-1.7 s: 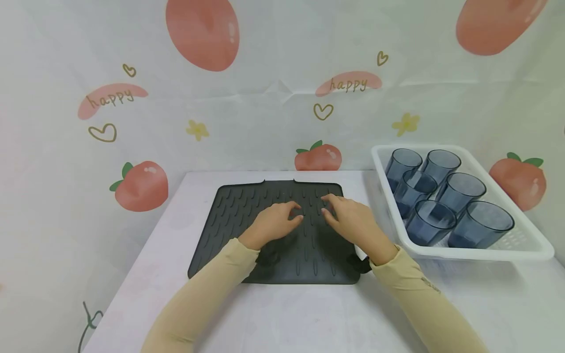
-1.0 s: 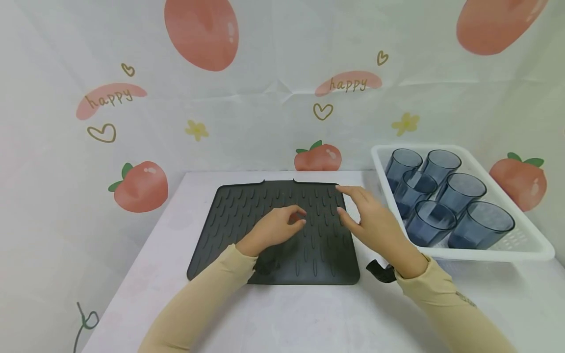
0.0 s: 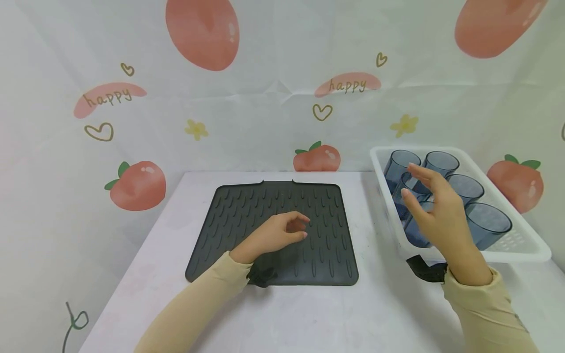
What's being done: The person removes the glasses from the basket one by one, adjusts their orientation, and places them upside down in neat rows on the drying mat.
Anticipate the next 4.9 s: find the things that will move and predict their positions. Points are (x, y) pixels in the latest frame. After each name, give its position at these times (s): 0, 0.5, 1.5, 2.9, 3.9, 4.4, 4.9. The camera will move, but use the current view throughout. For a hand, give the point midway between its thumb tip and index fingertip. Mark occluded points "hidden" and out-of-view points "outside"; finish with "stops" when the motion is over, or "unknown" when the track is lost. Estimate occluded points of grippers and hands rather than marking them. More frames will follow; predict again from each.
right hand: (407, 178) (446, 176) (490, 182) (481, 203) (478, 209) (478, 211) (485, 211)

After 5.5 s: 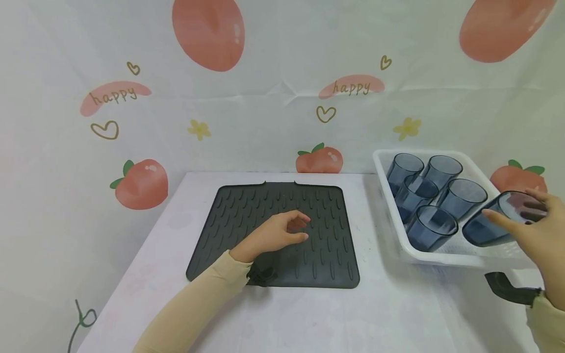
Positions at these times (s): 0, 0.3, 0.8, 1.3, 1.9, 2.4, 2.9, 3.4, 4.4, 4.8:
blue translucent drinking glass: (502, 219) (513, 207) (509, 183) (460, 180) (398, 195) (370, 208) (350, 216) (342, 220) (330, 220) (328, 218)
left hand: (306, 231) (307, 231) (306, 230) (305, 230) (304, 230) (306, 221) (315, 213) (321, 220) (317, 222) (314, 220)
right hand: (512, 201) (529, 188) (537, 168) (483, 169) (417, 188) (386, 200) (368, 209) (360, 212) (349, 210) (348, 208)

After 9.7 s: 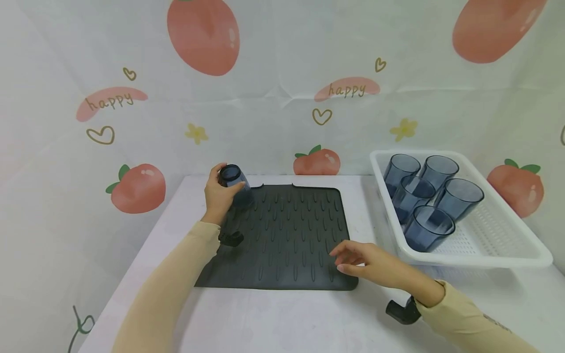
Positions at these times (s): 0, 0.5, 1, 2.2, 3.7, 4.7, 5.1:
left hand: (231, 172) (229, 175) (229, 176) (229, 176) (230, 175) (234, 159) (260, 170)

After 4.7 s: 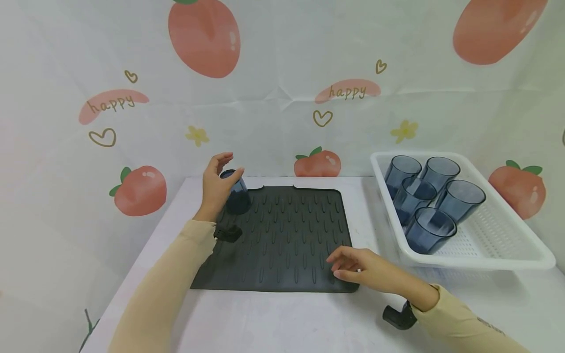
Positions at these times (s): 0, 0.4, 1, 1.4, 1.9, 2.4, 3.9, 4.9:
left hand: (234, 161) (261, 171) (291, 202) (305, 225) (315, 249) (312, 264) stops
right hand: (330, 272) (330, 272) (330, 273) (330, 273) (330, 272) (330, 272) (398, 212) (444, 193)

